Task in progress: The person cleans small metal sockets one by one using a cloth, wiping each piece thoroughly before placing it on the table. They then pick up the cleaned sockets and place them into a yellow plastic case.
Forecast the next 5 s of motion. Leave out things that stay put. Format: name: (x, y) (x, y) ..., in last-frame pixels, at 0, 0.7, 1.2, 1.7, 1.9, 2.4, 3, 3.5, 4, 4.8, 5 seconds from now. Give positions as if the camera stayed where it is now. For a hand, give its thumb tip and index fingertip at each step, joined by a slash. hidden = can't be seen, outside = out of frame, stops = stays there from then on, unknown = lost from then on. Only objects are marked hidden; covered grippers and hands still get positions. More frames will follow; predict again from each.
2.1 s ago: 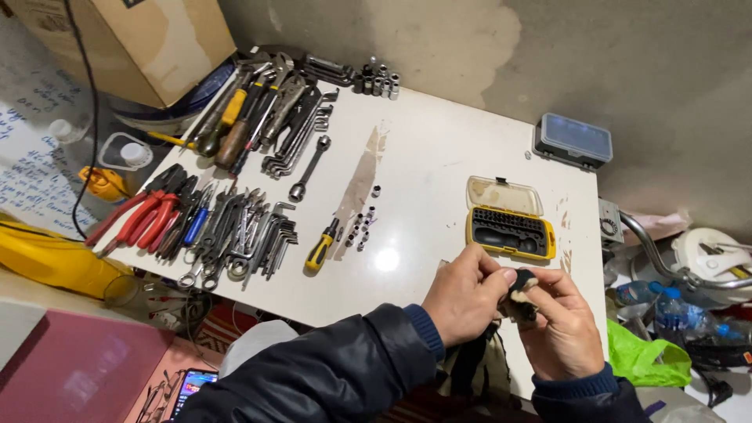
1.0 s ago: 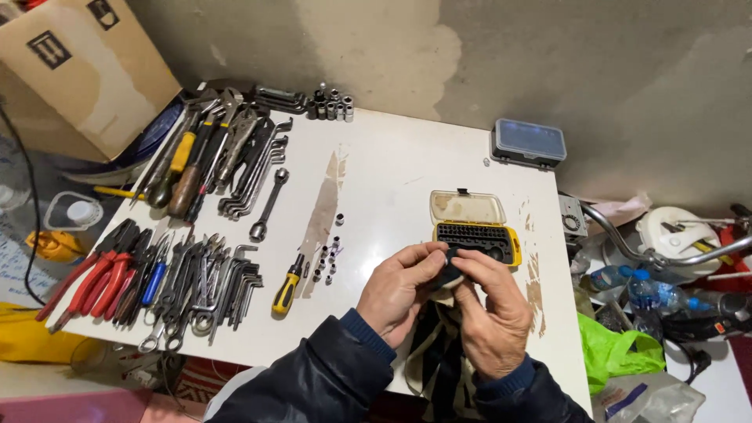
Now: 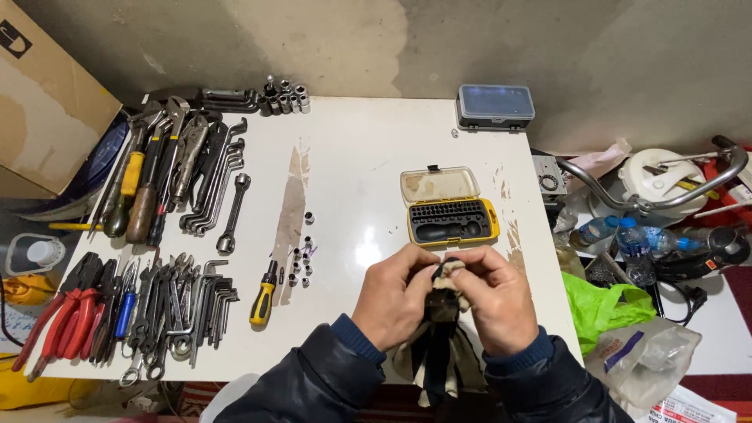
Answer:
left hand: (433, 268)/(439, 268) (430, 261)/(422, 262) (431, 261)/(425, 263) (446, 275)/(435, 267) (438, 261)/(439, 258) (443, 266)/(439, 262) (427, 253)/(434, 255) (432, 254)/(435, 260) (430, 256)/(433, 265) (431, 255)/(439, 265) (434, 262)/(439, 268)
right hand: (452, 273)/(450, 259) (453, 273)/(443, 251) (437, 271)/(434, 246) (447, 260)/(449, 247) (464, 254)/(464, 236) (447, 264)/(444, 247) (447, 268)/(440, 247) (464, 252)/(462, 237) (444, 267)/(440, 248) stops

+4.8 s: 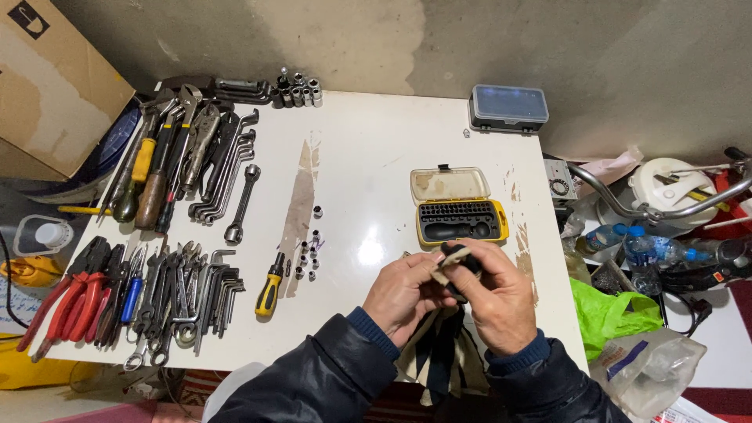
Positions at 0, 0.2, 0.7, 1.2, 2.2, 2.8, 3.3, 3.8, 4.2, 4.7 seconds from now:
black and beige striped cloth: (444, 329) (443, 328) (444, 326) (446, 330) (437, 331) (443, 338) (440, 340) (439, 340) (445, 341) (439, 344)
left hand: (442, 253)/(450, 263) (446, 260)/(450, 267) (442, 263)/(439, 264) (443, 262)/(438, 274) (427, 248)/(436, 250) (440, 257)/(443, 263) (437, 255)/(443, 260) (438, 255)/(443, 260) (438, 268)/(443, 263) (443, 262)/(436, 284)
right hand: (452, 266)/(450, 246) (454, 265)/(449, 249) (455, 272)/(446, 250) (457, 280)/(454, 262) (458, 268)/(456, 242) (464, 271)/(456, 261) (449, 276)/(452, 263) (452, 275)/(453, 265) (456, 280)/(455, 271) (452, 284)/(451, 275)

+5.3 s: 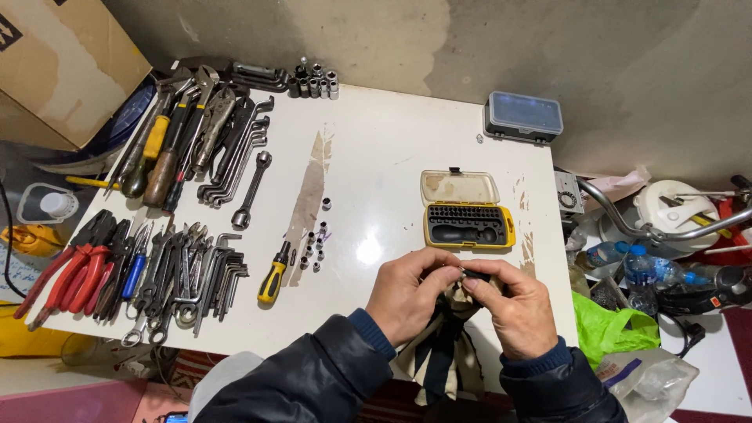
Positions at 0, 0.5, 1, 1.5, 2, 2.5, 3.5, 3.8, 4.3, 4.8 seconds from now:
small metal socket: (462, 275) hidden hidden hidden hidden hidden (448, 281) (446, 289) hidden hidden
left hand: (454, 270)/(459, 269) (450, 274)/(448, 288) (448, 290)/(454, 291) (445, 286)/(433, 308) (449, 294)/(445, 301) (446, 287)/(439, 300) (444, 282)/(446, 280) (443, 275)/(432, 300) (447, 280)/(440, 286) (445, 280)/(437, 288)
right hand: (466, 282)/(463, 265) (468, 291)/(456, 283) (459, 298)/(464, 286) (449, 306)/(442, 298) (453, 303)/(469, 287) (448, 301)/(460, 287) (459, 293)/(461, 277) (457, 295)/(451, 288) (457, 291)/(460, 279) (456, 297)/(456, 284)

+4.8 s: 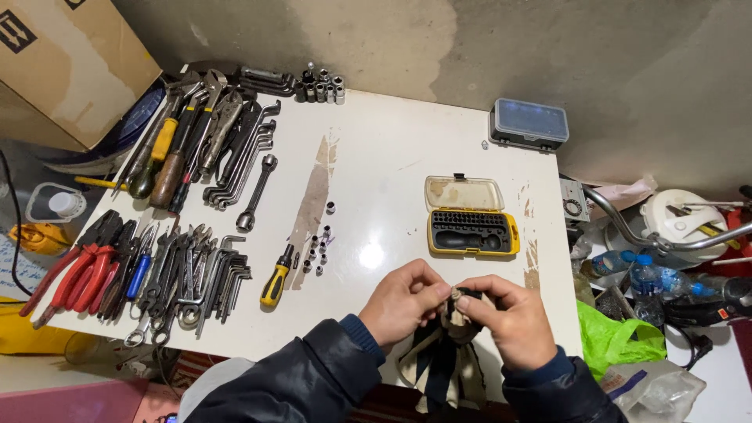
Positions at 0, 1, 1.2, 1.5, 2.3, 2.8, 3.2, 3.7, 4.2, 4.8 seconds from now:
left hand: (449, 286)/(440, 294) (450, 286)/(445, 288) (442, 269)/(438, 280) (440, 266)/(436, 282) (441, 266)/(442, 280) (445, 267)/(439, 284) (445, 270)/(440, 284) (450, 278)/(448, 278) (447, 270)/(447, 282) (447, 267)/(446, 275)
right hand: (459, 303)/(460, 290) (461, 296)/(461, 280) (470, 281)/(476, 267) (448, 291)/(446, 266) (454, 292)/(453, 282) (452, 298)/(450, 284) (458, 292)/(452, 280) (461, 289)/(460, 274) (463, 288)/(456, 279) (467, 287)/(473, 262)

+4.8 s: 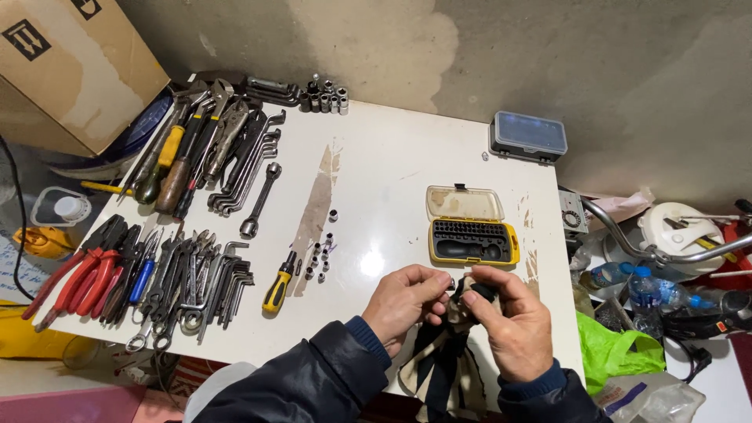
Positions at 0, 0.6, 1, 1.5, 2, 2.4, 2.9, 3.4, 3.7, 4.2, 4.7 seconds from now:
small metal socket: (452, 284) (452, 286) hidden hidden hidden hidden hidden hidden (447, 300) hidden hidden
left hand: (449, 276)/(448, 283) (448, 289)/(447, 287) (447, 281)/(443, 298) (452, 295)/(449, 297) (449, 284)/(444, 296) (450, 289)/(446, 294) (446, 281)/(442, 291) (451, 294)/(448, 295) (448, 282)/(439, 302) (453, 286)/(446, 300) (441, 291)/(440, 292)
right hand: (468, 296)/(474, 271) (461, 302)/(455, 286) (461, 304)/(453, 293) (459, 306)/(458, 294) (465, 305)/(455, 300) (457, 304)/(456, 295) (455, 303)/(453, 295) (457, 304)/(456, 299) (455, 306)/(453, 299) (461, 303)/(456, 289) (467, 295)/(471, 280)

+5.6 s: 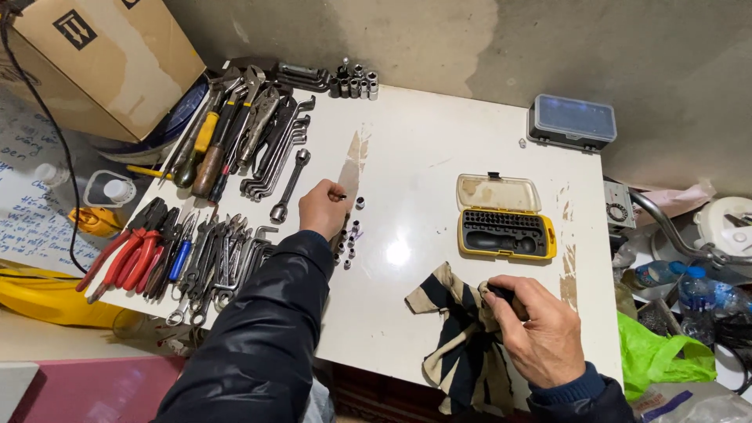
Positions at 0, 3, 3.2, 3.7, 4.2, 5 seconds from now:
right hand: (491, 296)/(489, 287) (483, 298)/(479, 287) (481, 297)/(476, 285) (477, 300)/(474, 289) (482, 302)/(479, 293) (491, 298)/(501, 262)

